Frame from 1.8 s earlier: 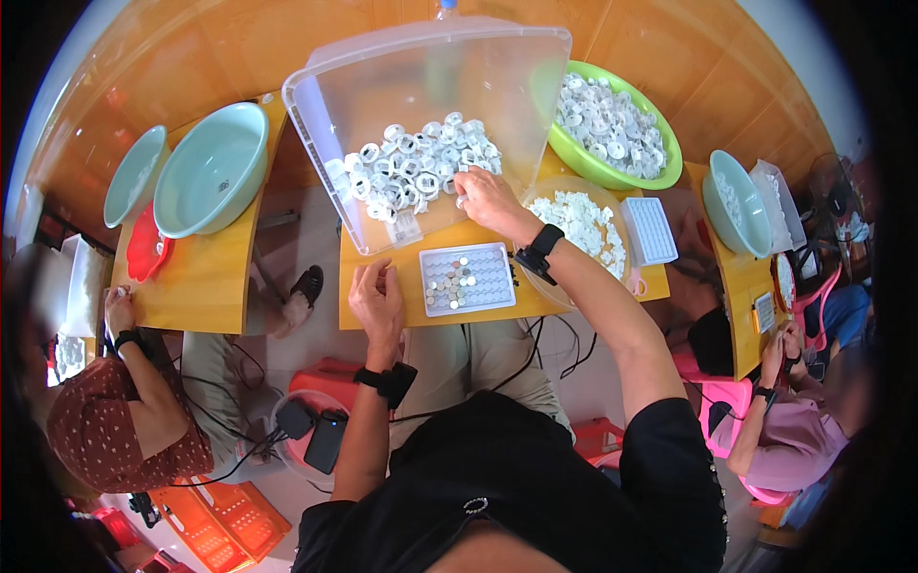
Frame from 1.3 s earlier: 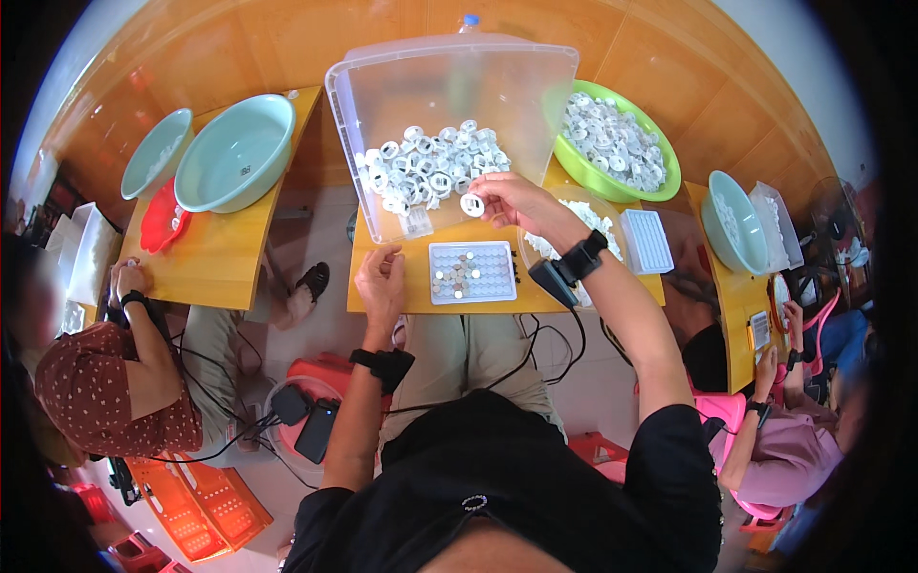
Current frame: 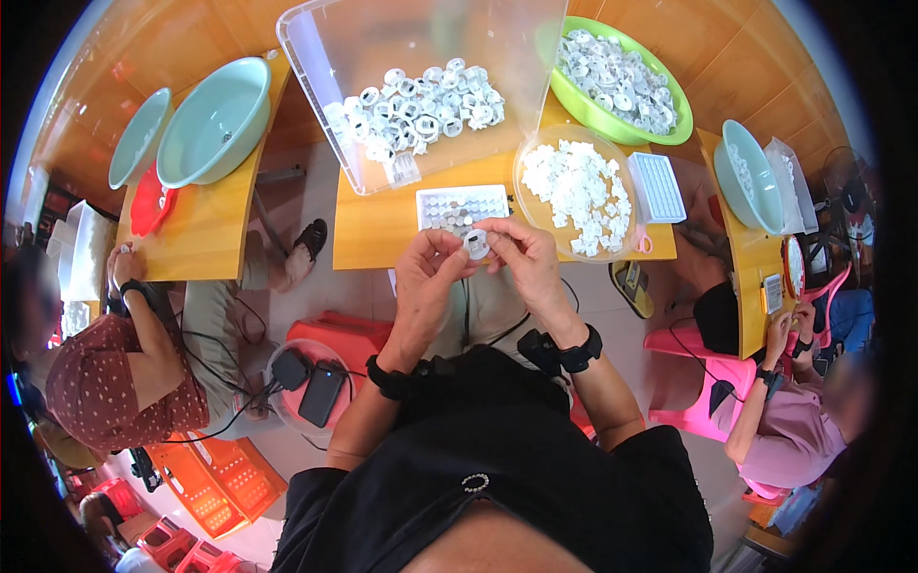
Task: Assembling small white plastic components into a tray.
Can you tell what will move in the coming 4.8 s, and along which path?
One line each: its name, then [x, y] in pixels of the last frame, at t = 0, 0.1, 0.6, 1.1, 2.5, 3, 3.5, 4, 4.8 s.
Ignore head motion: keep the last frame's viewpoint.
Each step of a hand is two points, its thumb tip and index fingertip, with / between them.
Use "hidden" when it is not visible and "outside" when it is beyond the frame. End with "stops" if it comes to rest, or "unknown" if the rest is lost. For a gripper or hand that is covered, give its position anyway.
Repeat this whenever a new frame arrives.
round white plastic housing: [476, 244] [478, 243] [479, 261] [462, 287] [455, 275] [456, 284] [450, 274] [444, 273] [454, 270]
left hand: [464, 253]/[458, 242] [462, 250]/[458, 238] [458, 249]/[476, 241] [447, 280]/[465, 273] [439, 271]/[452, 259] [444, 280]/[456, 269] [435, 271]/[448, 260] [428, 268]/[441, 259] [438, 263]/[453, 254]
right hand: [489, 237]/[479, 227] [492, 234]/[479, 227] [490, 245]/[480, 241] [488, 247]/[483, 241] [466, 275]/[466, 269] [462, 283]/[467, 272] [492, 222]/[491, 217] [466, 210]/[467, 209] [470, 270]/[464, 256]

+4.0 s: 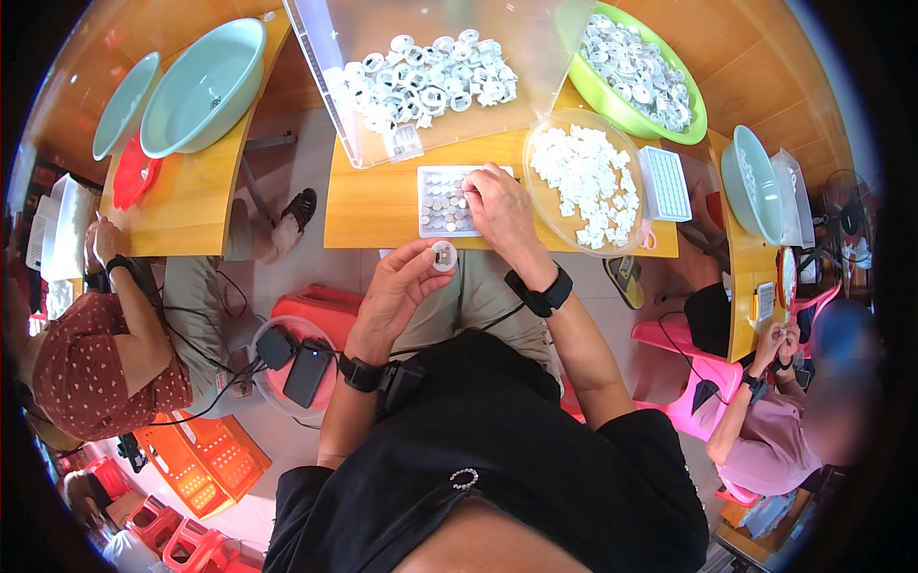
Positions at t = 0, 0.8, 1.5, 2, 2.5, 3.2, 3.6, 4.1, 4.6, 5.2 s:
round white plastic housing: [443, 256] [455, 254] [460, 255] [474, 264] [476, 267] [476, 267] [477, 268] [480, 272] [482, 273] [481, 262]
small white plastic cover: hidden hidden hidden hidden hidden [542, 232] [478, 276] [481, 277] [482, 276] hidden
left hand: [427, 250]/[441, 241] [439, 246]/[455, 236] [448, 249]/[462, 238] [464, 260]/[475, 248] [463, 263]/[478, 252] [460, 258]/[476, 249] [460, 260]/[479, 250] [465, 261]/[483, 251] [470, 264]/[487, 254] [477, 260]/[482, 249]
right hand: [470, 190]/[470, 189] [473, 256]/[468, 242] [472, 259]/[470, 248] [477, 261]/[484, 258] [582, 236]/[590, 234] [547, 235]/[543, 222] [494, 274]/[486, 262] [496, 270]/[487, 260] [495, 274]/[493, 262] [489, 265]/[492, 260]

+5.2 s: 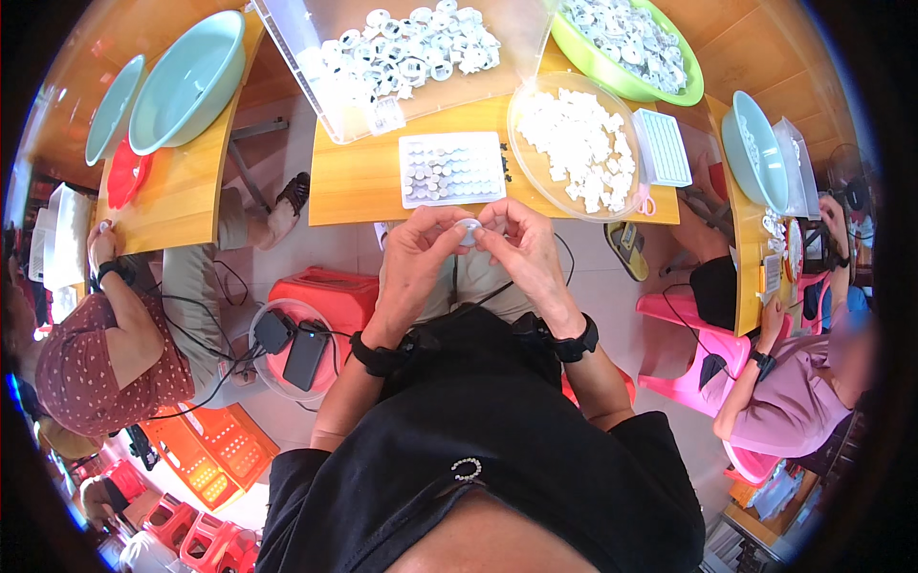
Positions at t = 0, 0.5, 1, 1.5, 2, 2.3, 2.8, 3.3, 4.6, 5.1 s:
round white plastic housing: [468, 231] [464, 233] [462, 236] [464, 233] [462, 229] [469, 225] [472, 226] [467, 229] [472, 215] [615, 60]
left hand: [463, 229]/[468, 217] [460, 233]/[462, 224] [463, 236]/[466, 231] [465, 232]/[469, 224] [462, 227]/[467, 220] [459, 232]/[468, 210] [460, 236]/[470, 208] [450, 236]/[469, 213] [465, 218]/[468, 199] [372, 164]/[369, 162]
right hand: [476, 233]/[479, 228] [472, 238]/[473, 232] [474, 237]/[475, 233] [479, 234]/[480, 231] [472, 229]/[475, 225] [478, 222]/[482, 212] [477, 232]/[482, 209] [472, 235]/[476, 210] [483, 217]/[487, 210] [626, 63]/[625, 61]

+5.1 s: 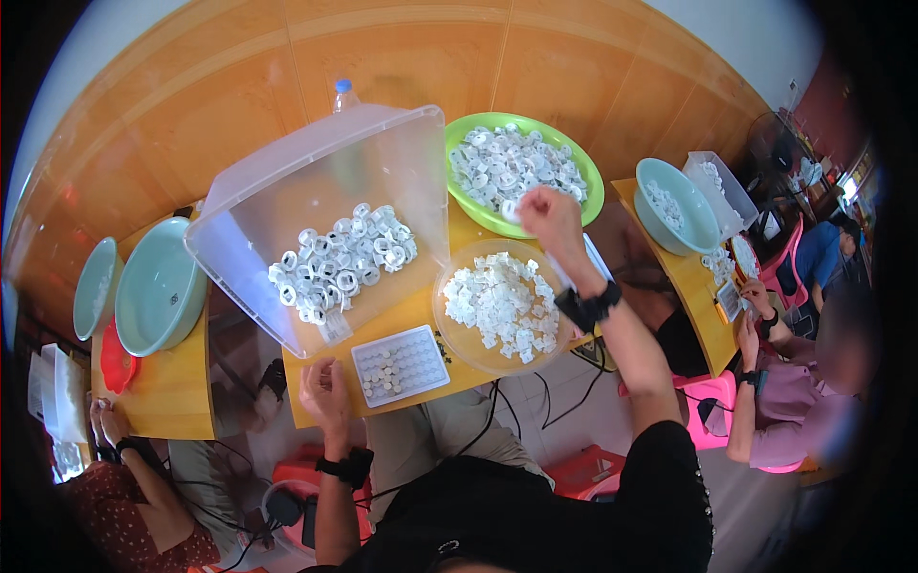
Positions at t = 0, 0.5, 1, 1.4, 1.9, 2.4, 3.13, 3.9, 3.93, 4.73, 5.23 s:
round white plastic housing: hidden [363, 274] [369, 274] [373, 276] [399, 394] [384, 410] [377, 410] [394, 411] [394, 411] [401, 417] [390, 415]
silver button battery: hidden hidden hidden hidden hidden hidden [394, 355] [394, 412] [394, 411] [404, 414] [393, 411]
left hand: [334, 365]/[331, 362] [341, 363]/[336, 359] [341, 362]/[337, 356] [342, 359]/[337, 354] [360, 386]/[373, 375] [369, 406]/[387, 390] [362, 406]/[381, 390] [384, 407]/[393, 391] [384, 407]/[393, 391] [390, 415]/[400, 400] [377, 412]/[389, 398]
right hand: [521, 210]/[521, 208] [428, 255]/[426, 248] [377, 268]/[374, 262] [382, 268]/[383, 265] [415, 381]/[397, 368] [416, 350]/[409, 340] [403, 348]/[400, 346] [407, 409]/[400, 404] [407, 410]/[401, 403] [417, 389]/[420, 386] [403, 358]/[402, 356]

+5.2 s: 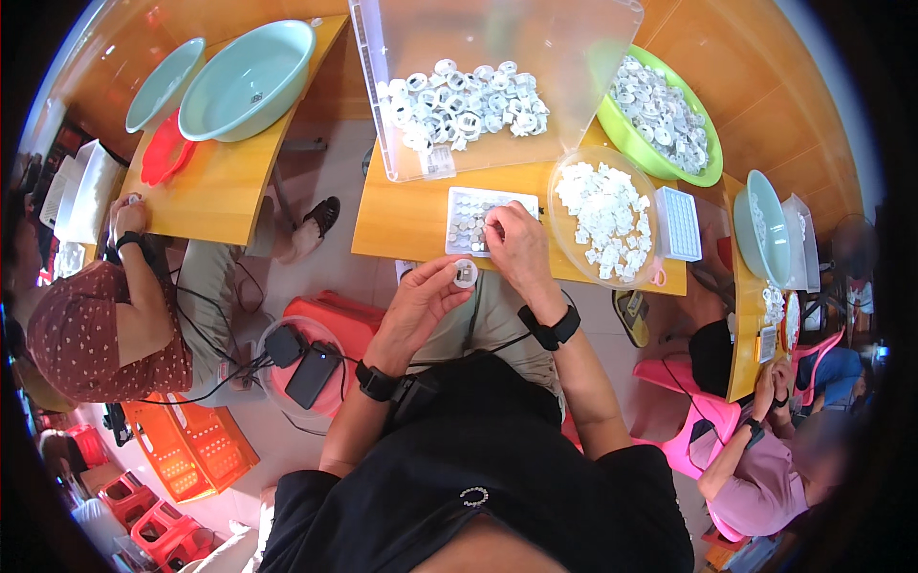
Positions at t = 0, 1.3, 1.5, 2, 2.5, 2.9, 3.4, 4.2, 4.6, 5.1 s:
round white plastic housing: [465, 274] [470, 277] [476, 276] [487, 278] [509, 288] [491, 282] [492, 284] [499, 281] [501, 282] [507, 280]
small white plastic cover: hidden hidden hidden hidden hidden [587, 256] [583, 243] [503, 287] [501, 286] hidden
left hand: [449, 267]/[465, 259] [459, 269]/[473, 261] [463, 267]/[478, 259] [476, 267]/[490, 260] [503, 279]/[515, 273] [479, 270]/[494, 267] [479, 270]/[494, 269] [486, 268]/[503, 263] [488, 269]/[503, 262] [497, 276]/[511, 266]
right hand: [492, 226]/[493, 223] [486, 278]/[484, 267] [487, 278]/[488, 270] [493, 282]/[494, 276] [514, 283]/[525, 281] [599, 255]/[601, 248] [587, 256]/[588, 253] [516, 280]/[510, 273] [514, 282]/[510, 273] [511, 284]/[520, 269]

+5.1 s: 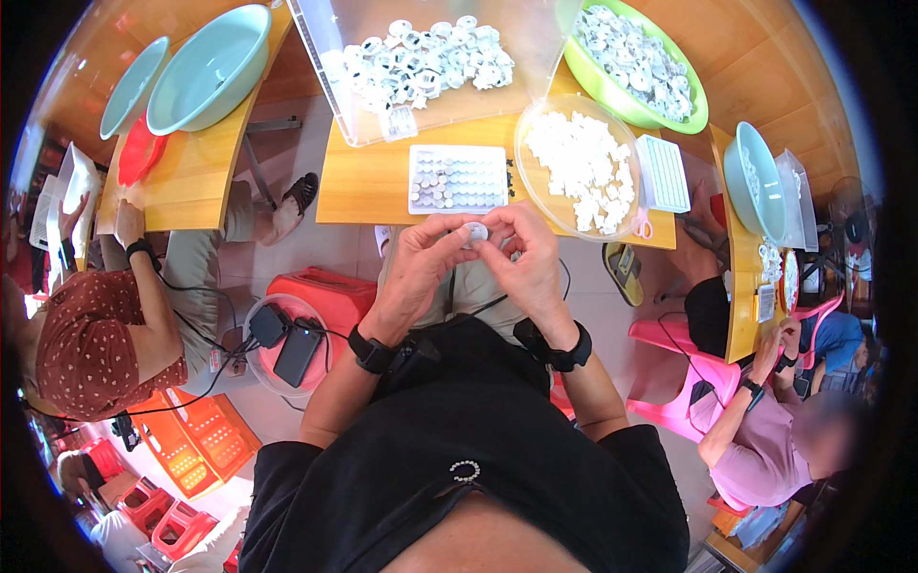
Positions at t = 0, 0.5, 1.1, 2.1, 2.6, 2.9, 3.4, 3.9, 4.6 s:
round white plastic housing: [475, 235] [470, 238] [465, 237] [469, 234] [469, 234] [469, 228] [460, 229] [455, 218] [635, 87]
left hand: [463, 232]/[478, 220] [471, 238]/[478, 224] [462, 234]/[468, 225] [455, 237]/[469, 218] [451, 237]/[468, 221] [459, 236]/[462, 219] [447, 237]/[452, 224] [448, 228]/[453, 204] [381, 171]/[379, 161]
right hand: [480, 240]/[487, 222] [480, 236]/[482, 232] [472, 234]/[476, 231] [470, 240]/[477, 214] [472, 239]/[475, 218] [474, 238]/[481, 222] [469, 236]/[474, 225] [475, 229]/[481, 221] [645, 84]/[647, 78]

